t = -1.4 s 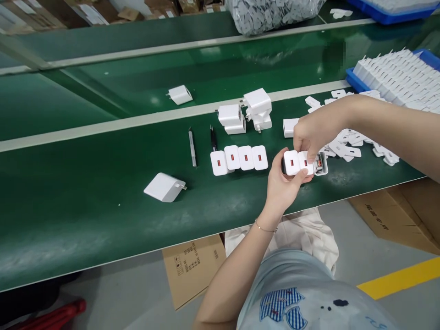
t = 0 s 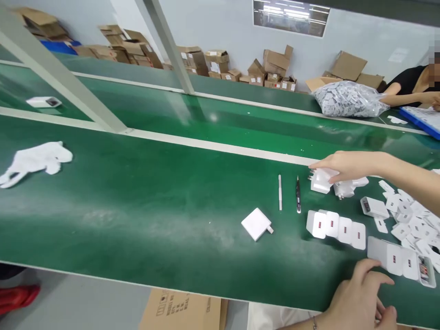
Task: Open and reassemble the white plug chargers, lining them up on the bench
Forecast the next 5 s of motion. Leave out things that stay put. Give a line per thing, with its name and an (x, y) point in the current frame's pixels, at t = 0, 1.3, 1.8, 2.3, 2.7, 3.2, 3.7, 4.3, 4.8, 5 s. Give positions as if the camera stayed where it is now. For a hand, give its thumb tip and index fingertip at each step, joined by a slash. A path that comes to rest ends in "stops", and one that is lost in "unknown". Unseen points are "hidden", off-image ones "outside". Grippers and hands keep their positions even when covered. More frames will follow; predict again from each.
white plug charger: (387, 256) (401, 262) (429, 287) outside (435, 298) outside outside outside (394, 273) (401, 266)
silver craft knife: (280, 192) outside outside outside outside outside outside outside outside (414, 229)
left hand: outside/(401, 286) (410, 275)/(422, 252) (434, 307)/outside outside (438, 304)/outside (437, 305)/outside (437, 303)/outside (429, 295)/outside (392, 285)/(398, 260) (396, 277)/(404, 251)
right hand: (329, 178)/(309, 163) outside outside unknown

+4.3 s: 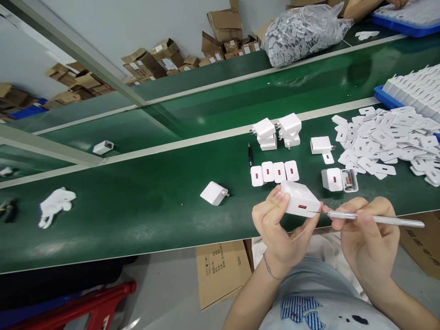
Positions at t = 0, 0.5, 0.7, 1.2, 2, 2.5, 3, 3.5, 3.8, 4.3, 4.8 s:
white plug charger: (301, 200) (311, 193) (319, 186) (322, 178) (308, 179) (307, 179) (306, 188) (304, 190) (306, 195) (307, 203) (311, 211)
white plug charger: (333, 180) (333, 180) (333, 180) (333, 180) (315, 177) (318, 175) (321, 182) (321, 182) (326, 184) (328, 202) (333, 209)
row of white plug chargers: (274, 172) (274, 172) (274, 172) (274, 172) (275, 175) (276, 175) (277, 184) (276, 192) (278, 196) (278, 205) (279, 209)
silver craft knife: (371, 218) (355, 151) (337, 151) (304, 152) stops
left hand: (313, 199)/(294, 194) (315, 203)/(313, 182) (319, 196)/(321, 174) (303, 190)/(304, 168) (271, 179)/(263, 161) (264, 162)/(272, 181) (267, 183)/(270, 174) (273, 206)/(263, 190) (276, 213)/(268, 190) (275, 217)/(271, 194) (284, 224)/(266, 190)
right hand: (358, 214)/(360, 220) (348, 149)/(330, 151) (319, 142)/(310, 147) (358, 173)/(341, 151) (315, 185)/(303, 161) (309, 168)/(314, 162) (322, 176)/(313, 175) (313, 191)/(320, 164) (309, 192)/(317, 174) (310, 220)/(308, 183) (311, 223)/(309, 196)

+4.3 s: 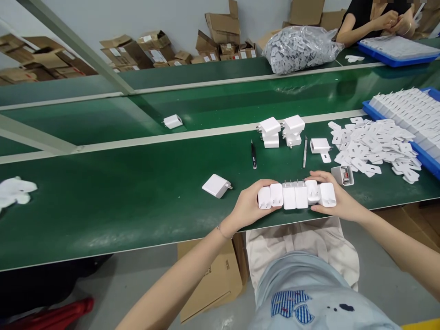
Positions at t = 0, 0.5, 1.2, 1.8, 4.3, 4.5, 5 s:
white plug charger: (312, 192) (316, 199) (315, 190) outside hidden hidden hidden
white plug charger: (327, 194) (331, 200) (326, 192) outside hidden hidden hidden
white plug charger: (343, 175) (343, 175) (343, 175) (343, 175) (343, 175) (340, 174) (331, 178)
row of white plug chargers: (283, 196) (284, 200) (284, 189) outside hidden hidden hidden
white plug charger: (173, 122) (173, 122) (173, 122) (173, 122) (173, 122) (270, 81) (286, 96)
left hand: (281, 207)/(277, 186) (289, 214)/(272, 182) (284, 206)/(279, 186) outside/(432, 74) (252, 117)/(252, 112) (272, 113)/(267, 106) (272, 131)/(268, 113)
right hand: (312, 209)/(311, 176) (313, 212)/(312, 187) (307, 204)/(307, 179) outside unknown

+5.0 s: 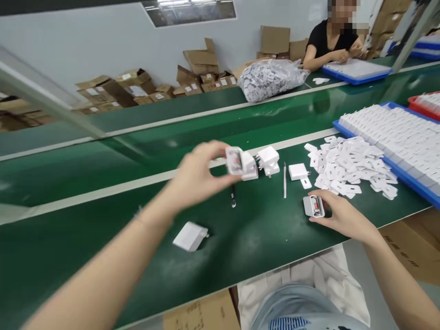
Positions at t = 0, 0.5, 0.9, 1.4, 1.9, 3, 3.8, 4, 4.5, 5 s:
white plug charger: (314, 206) (289, 216) stops
white plug charger: (234, 160) (280, 210) (281, 212) (284, 213) (281, 213) stops
white charger cover plate: hidden hidden (330, 185) (275, 220) (275, 217) (276, 215) (278, 216) (278, 216) (278, 216) hidden
white charger cover plate: hidden hidden hidden hidden hidden hidden hidden (308, 185) (302, 192) (306, 196)
left hand: (242, 173)/(237, 154) (279, 232)/(273, 201) (270, 228)/(279, 203) (267, 214)/(280, 202) (281, 222)/(280, 204) (282, 223)/(280, 204) (275, 216)/(274, 198) (272, 203)/(275, 196) (272, 205)/(282, 199) (278, 213)/(283, 199)
right hand: (312, 216)/(306, 197) (327, 195)/(325, 183) (325, 187)/(327, 181) (274, 217)/(268, 216) (277, 214)/(271, 213) (272, 209)/(278, 201) (316, 181)/(313, 184) (314, 190)/(304, 188) (305, 195)/(305, 183) (301, 199)/(304, 199)

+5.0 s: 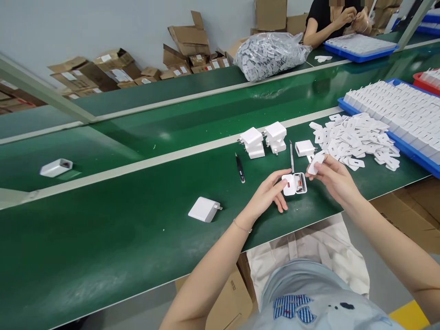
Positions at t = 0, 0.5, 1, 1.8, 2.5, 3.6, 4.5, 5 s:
white charger cover plate: (316, 163) (301, 182) (300, 182) (298, 183) (299, 180) hidden (318, 220) (321, 191)
left hand: (290, 179)/(291, 171) (305, 195)/(295, 173) (301, 188)/(295, 175) (300, 187)/(294, 176) (305, 189)/(294, 178) (320, 195)/(311, 163) (315, 222)/(312, 226) (315, 212)/(312, 199)
right hand: (312, 165)/(314, 167) (301, 180)/(298, 174) (299, 185)/(296, 175) (297, 185)/(298, 174) (303, 167)/(299, 161) (331, 174)/(323, 157) (318, 222)/(314, 225) (322, 187)/(318, 183)

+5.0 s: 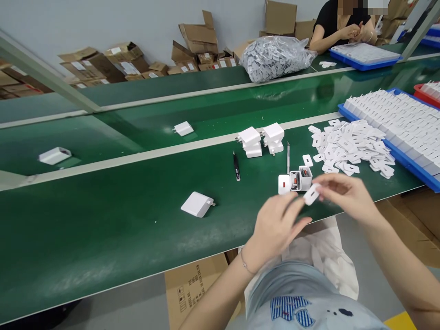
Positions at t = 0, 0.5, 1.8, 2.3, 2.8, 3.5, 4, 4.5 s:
white plug charger: (295, 181) (295, 181) (321, 211) (294, 201) (271, 182) (279, 187) stops
white plug charger: (305, 178) (305, 178) (305, 178) (304, 178) (303, 178) (303, 188) stops
white plug charger: (184, 128) (184, 128) (184, 128) (184, 128) (184, 128) (184, 128) (184, 128) (250, 133)
white charger cover plate: (311, 193) (295, 179) hidden hidden hidden hidden hidden hidden
left hand: (305, 214)/(302, 201) (297, 185)/(285, 170) (327, 245)/(309, 191) (302, 215)/(289, 181) (273, 180)/(272, 180) (282, 181)/(281, 176) (260, 176)/(263, 174) (259, 178)/(263, 177)
right hand: (313, 189)/(309, 186) (293, 178)/(287, 176) (338, 241)/(321, 195) (296, 204)/(279, 196) (302, 186)/(300, 162) (308, 186)/(291, 172) (304, 139)/(290, 131) unknown

